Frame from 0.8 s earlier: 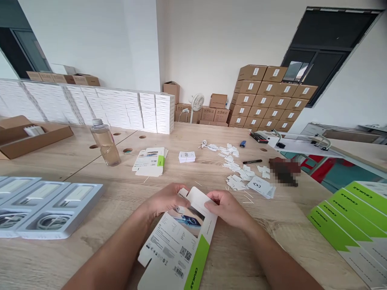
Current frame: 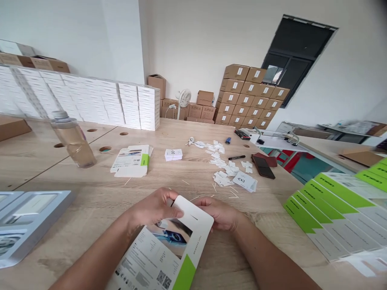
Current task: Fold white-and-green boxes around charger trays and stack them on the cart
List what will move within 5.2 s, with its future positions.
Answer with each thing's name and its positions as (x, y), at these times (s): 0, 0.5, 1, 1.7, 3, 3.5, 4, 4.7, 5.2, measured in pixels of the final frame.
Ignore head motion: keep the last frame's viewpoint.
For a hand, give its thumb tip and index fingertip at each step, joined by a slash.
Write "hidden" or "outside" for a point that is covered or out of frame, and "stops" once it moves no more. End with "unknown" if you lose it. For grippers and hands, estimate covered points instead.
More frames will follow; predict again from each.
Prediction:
white-and-green charger box: (164, 251) (168, 250) (169, 250) (165, 256) (180, 257) (181, 259) (181, 260) (178, 251) (186, 240)
white plastic hang tab: hidden hidden (218, 179) (183, 196) (186, 200) (186, 200) (186, 200) (188, 199) (184, 192)
left hand: (185, 214)/(186, 211) (188, 217)/(189, 213) (186, 210)/(190, 202) (184, 198)/(183, 205) (188, 202)/(189, 212) (188, 207)/(188, 218) (190, 206)/(187, 219) (186, 199)/(182, 211) (180, 196)/(181, 192)
right hand: (192, 211)/(188, 214) (197, 207)/(198, 212) (223, 179)/(219, 179) (192, 202)/(182, 204) (194, 198)/(186, 195) (192, 202)/(185, 205) (192, 201)/(186, 206) (204, 190)/(199, 182) (200, 192)/(194, 192)

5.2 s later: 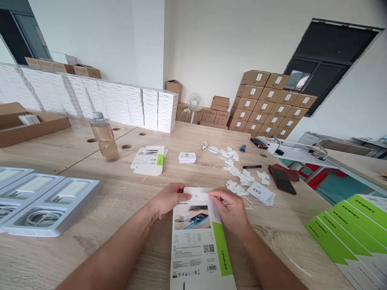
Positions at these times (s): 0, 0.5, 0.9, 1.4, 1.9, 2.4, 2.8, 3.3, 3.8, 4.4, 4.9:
white-and-green charger box: (198, 242) (195, 238) (197, 237) (196, 236) (195, 237) (194, 240) (194, 225) (192, 229) (189, 225) (199, 209) (197, 216)
left hand: (195, 197)/(195, 194) (194, 191)/(192, 190) (202, 197)/(197, 193) (202, 200)/(201, 192) (202, 198)/(200, 195) (201, 196)/(201, 191) (183, 177)/(221, 201) (199, 197)/(212, 207) (197, 191)/(215, 207) (196, 187)/(197, 184) (190, 180)/(190, 178)
right hand: (214, 196)/(209, 196) (211, 201)/(202, 200) (212, 198)/(208, 193) (212, 200)/(210, 187) (212, 200)/(211, 189) (213, 198)/(212, 194) (221, 187)/(222, 182) (220, 191)/(221, 198) (213, 208)/(216, 205) (211, 193)/(203, 197) (214, 196)/(211, 180)

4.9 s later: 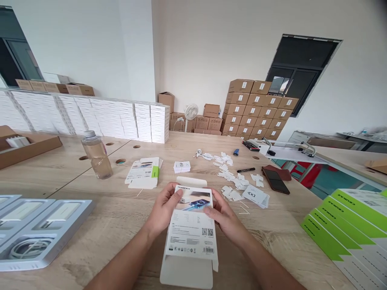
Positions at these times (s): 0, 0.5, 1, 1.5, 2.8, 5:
white-and-green charger box: (192, 228) (187, 242) (186, 249) (188, 250) (175, 238) (164, 177)
white plastic hang tab: hidden hidden hidden (209, 205) (194, 198) hidden
left hand: (183, 191)/(183, 189) (191, 202)/(192, 205) (195, 210)/(198, 211) (196, 209)/(195, 196) (181, 192)/(183, 192) (146, 180)/(150, 181)
right hand: (207, 205)/(204, 189) (209, 201)/(207, 200) (210, 202)/(207, 201) (207, 209)/(208, 211) (206, 209)/(197, 211) (213, 190)/(214, 187)

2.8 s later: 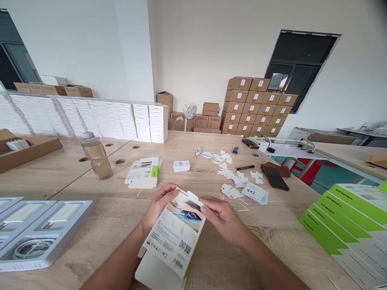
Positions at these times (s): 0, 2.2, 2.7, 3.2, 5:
white-and-green charger box: (174, 235) (163, 176) (168, 179) (172, 181) hidden
white tray with charger and cable: (45, 234) (45, 234) (45, 234) (45, 234) (46, 242)
left hand: (180, 190)/(182, 191) (145, 180)/(149, 180) unknown
right hand: (204, 207)/(195, 209) (212, 188)/(213, 185) (200, 171)/(201, 171) (250, 196)/(250, 196) (48, 245)/(60, 216)

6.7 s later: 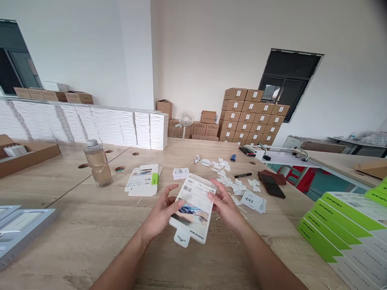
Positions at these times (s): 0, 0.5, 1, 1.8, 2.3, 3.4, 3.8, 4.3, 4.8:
white-and-green charger box: (193, 208) (196, 217) (186, 229) (183, 244) (184, 244) (177, 238) (181, 233) (179, 197) (261, 184)
white plastic hang tab: (182, 238) (196, 254) (177, 273) (158, 283) (159, 284) (159, 278) (166, 273) hidden hidden
left hand: (182, 197)/(179, 185) (185, 199)/(181, 186) (180, 200)/(180, 194) (186, 212)/(190, 206) (185, 209)/(188, 197) (176, 200)/(179, 193) (178, 198)/(181, 189) (170, 190)/(163, 184) unknown
right hand: (213, 192)/(213, 180) (210, 193)/(208, 184) (209, 193)/(202, 190) (203, 201)/(199, 209) (200, 206)/(197, 210) (203, 210)/(193, 198) (202, 203)/(195, 197) (188, 213)/(197, 184) (268, 217)/(276, 180)

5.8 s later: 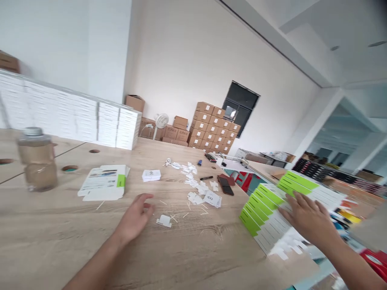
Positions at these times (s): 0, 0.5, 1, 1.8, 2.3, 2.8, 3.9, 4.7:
white-and-green charger box: (104, 181) (104, 181) (102, 187) (125, 240) (142, 266) (138, 279) (140, 263) (134, 248)
left hand: (156, 204)/(157, 197) (158, 226)/(158, 224) (155, 213)/(154, 218) (124, 189)/(135, 196) (155, 210)/(156, 219) (161, 228)/(158, 227) (162, 212)/(156, 213) (150, 206)/(147, 204)
right hand: (282, 208)/(284, 194) (122, 202)/(118, 186) (126, 184)/(120, 185) (153, 274)/(147, 262) (168, 224)/(167, 223) (170, 229)/(170, 231) (186, 207)/(185, 211) (214, 281)/(206, 286)

